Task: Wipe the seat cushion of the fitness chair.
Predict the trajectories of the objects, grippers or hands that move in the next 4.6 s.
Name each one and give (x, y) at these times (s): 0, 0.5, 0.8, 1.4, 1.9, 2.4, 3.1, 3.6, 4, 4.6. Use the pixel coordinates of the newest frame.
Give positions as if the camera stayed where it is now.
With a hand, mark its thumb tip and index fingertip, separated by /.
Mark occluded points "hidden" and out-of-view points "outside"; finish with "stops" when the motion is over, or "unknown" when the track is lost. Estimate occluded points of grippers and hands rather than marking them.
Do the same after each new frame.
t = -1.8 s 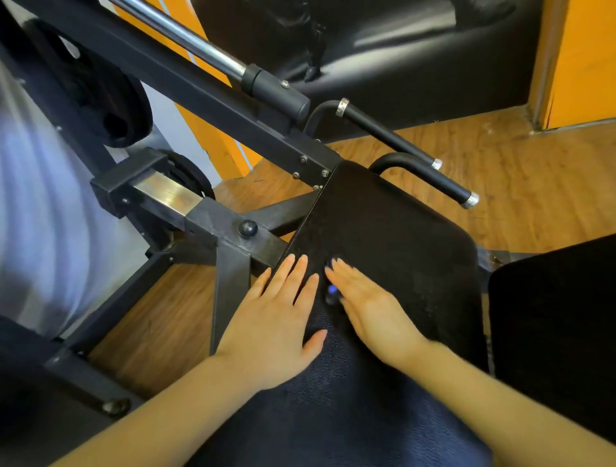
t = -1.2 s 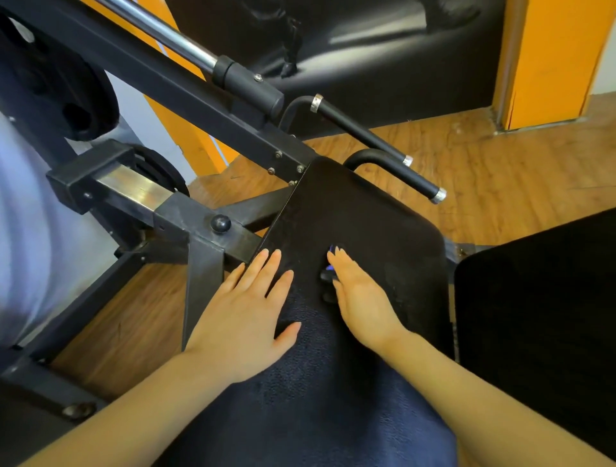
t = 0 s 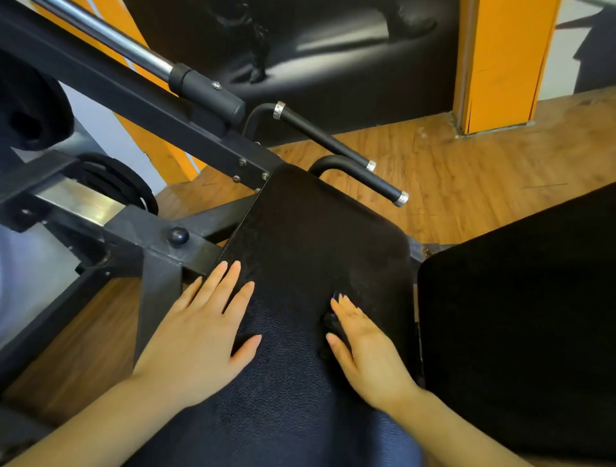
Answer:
dark gray and blue cloth: (337, 322) (343, 309) (336, 287) (350, 308) (356, 303) (359, 331) (369, 320) (374, 362) (376, 346) (366, 365)
left hand: (255, 334)/(239, 290) (255, 334)/(240, 290) (255, 334)/(240, 290) (255, 335)/(241, 290) (256, 334)/(241, 291) (267, 331)/(264, 297) (298, 320)/(293, 293) stops
right hand: (328, 327)/(329, 289) (344, 323)/(344, 282) (346, 303)/(339, 265) (343, 317)/(351, 283) (357, 315)/(359, 282) (354, 339)/(356, 306) (369, 325)/(363, 294) (374, 381)/(370, 321) (358, 353)/(380, 309) (356, 374)/(362, 346)

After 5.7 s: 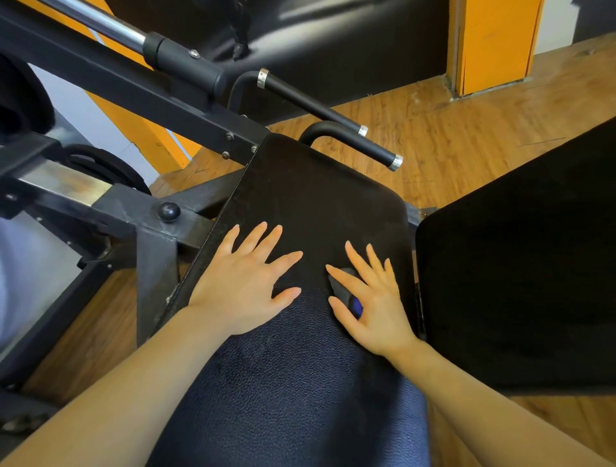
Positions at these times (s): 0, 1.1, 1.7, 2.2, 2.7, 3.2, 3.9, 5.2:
dark gray and blue cloth: (347, 291) (327, 262) (340, 316) (354, 294) (364, 281) (367, 249) (386, 254) (348, 351)
left hand: (300, 285)/(298, 251) (302, 287)/(302, 247) (299, 289)/(302, 248) (302, 286)/(303, 246) (304, 274)/(303, 240) (305, 273)/(306, 238) (304, 274)/(305, 239) (287, 280)/(293, 249)
right hand: (331, 295)/(328, 265) (320, 260)/(318, 236) (332, 312)/(329, 276) (349, 296)/(348, 268) (360, 279)/(364, 253) (367, 248)/(370, 228) (386, 256)/(386, 241) (337, 347)/(329, 304)

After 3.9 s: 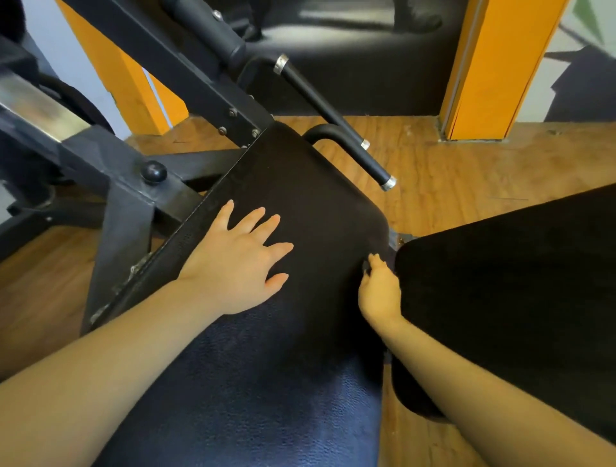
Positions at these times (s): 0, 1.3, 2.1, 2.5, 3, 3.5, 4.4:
dark gray and blue cloth: (368, 268) (320, 358) (307, 230) (309, 338) (324, 335) (394, 352) hidden
left hand: (291, 271)/(297, 235) (273, 274)/(284, 243) (259, 264)/(282, 237) (258, 264)/(280, 237) (285, 320)/(277, 276) (320, 302)/(308, 258) unknown
right hand: (368, 270)/(369, 255) (309, 352)/(310, 307) (309, 223)/(316, 200) (301, 336)/(294, 296) (303, 336)/(314, 294) (359, 339)/(355, 288) unknown

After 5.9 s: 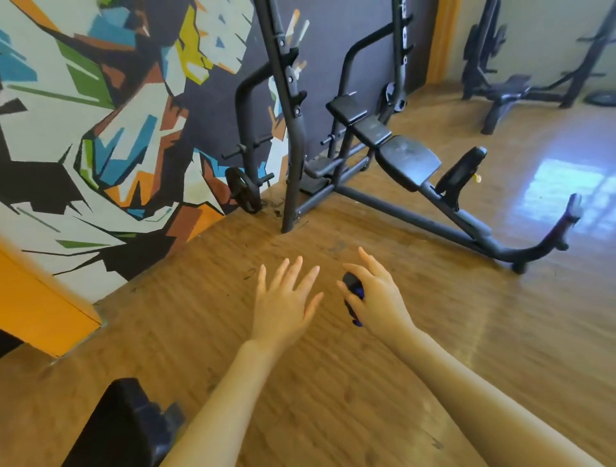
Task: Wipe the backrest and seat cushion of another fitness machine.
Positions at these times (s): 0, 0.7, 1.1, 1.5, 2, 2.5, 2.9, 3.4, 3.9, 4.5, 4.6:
dark gray and blue cloth: (354, 297) (419, 178) (434, 141) (425, 119) (410, 100) (389, 92) (370, 98) (347, 96) (344, 103) (348, 104) (350, 106)
left hand: (319, 292)/(314, 269) (399, 167)/(393, 162) (417, 131)/(412, 129) (408, 115)/(403, 114) (394, 94)/(391, 94) (379, 88)/(374, 89) (360, 92)/(355, 95) (341, 101)/(338, 98) stops
right hand: (340, 285)/(343, 264) (413, 171)/(413, 163) (429, 133)/(430, 128) (419, 113)/(419, 109) (406, 98)/(406, 94) (386, 89)/(384, 89) (366, 94)/(364, 94) (345, 91)/(346, 91) (345, 103)/(342, 100) (348, 105)/(346, 102) (350, 108)/(347, 104)

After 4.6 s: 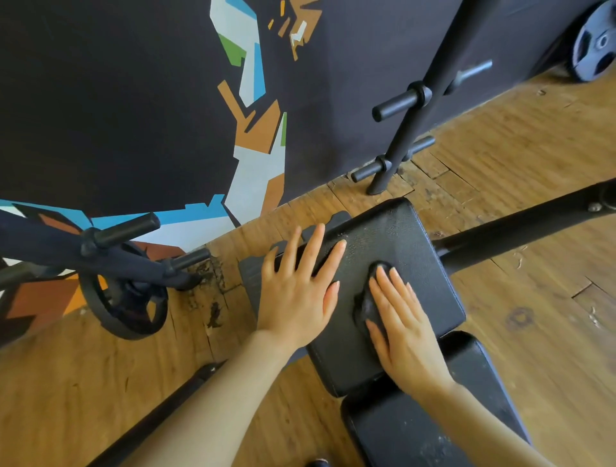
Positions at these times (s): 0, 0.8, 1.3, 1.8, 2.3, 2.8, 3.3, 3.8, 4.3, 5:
dark gray and blue cloth: (374, 299) (378, 248) (386, 240) (392, 242) (418, 281) (403, 256) (379, 236) (371, 216) (343, 221) (347, 278)
left hand: (335, 279)/(333, 238) (335, 280)/(335, 238) (341, 280)/(339, 238) (340, 278)/(338, 238) (341, 279)/(338, 237) (340, 280)/(337, 237) (339, 277)/(338, 235) (338, 277)/(337, 237) (337, 280)/(323, 229) (332, 291)/(330, 237)
right hand: (367, 315)/(372, 275) (371, 252)/(385, 215) (381, 241)/(398, 202) (389, 250)/(396, 214) (417, 292)/(423, 254) (400, 264)/(407, 230) (377, 247)/(383, 212) (373, 224)/(381, 193) (347, 230)/(347, 201) (347, 295)/(344, 265)

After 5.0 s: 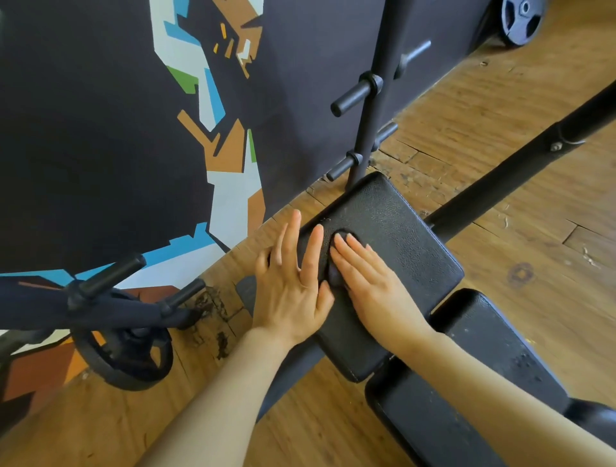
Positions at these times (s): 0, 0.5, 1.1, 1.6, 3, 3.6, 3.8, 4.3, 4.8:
dark gray and blue cloth: (339, 260) (340, 217) (349, 249) (336, 244) (347, 239) (351, 228) (340, 209) (317, 238) (309, 246)
left hand: (327, 275)/(312, 220) (329, 271)/(312, 220) (325, 270)/(302, 231) (328, 272)/(294, 228) (360, 263)/(351, 230) (366, 257)/(359, 213) (338, 229)/(341, 193) (321, 264)/(324, 233) (311, 272)/(321, 238)
right hand: (343, 277)/(333, 249) (343, 226)/(331, 200) (345, 261)/(339, 232) (337, 260)/(327, 234) (358, 266)/(370, 207) (382, 245)/(395, 210) (386, 243)/(397, 210) (381, 242)/(398, 207) (380, 242)/(397, 208)

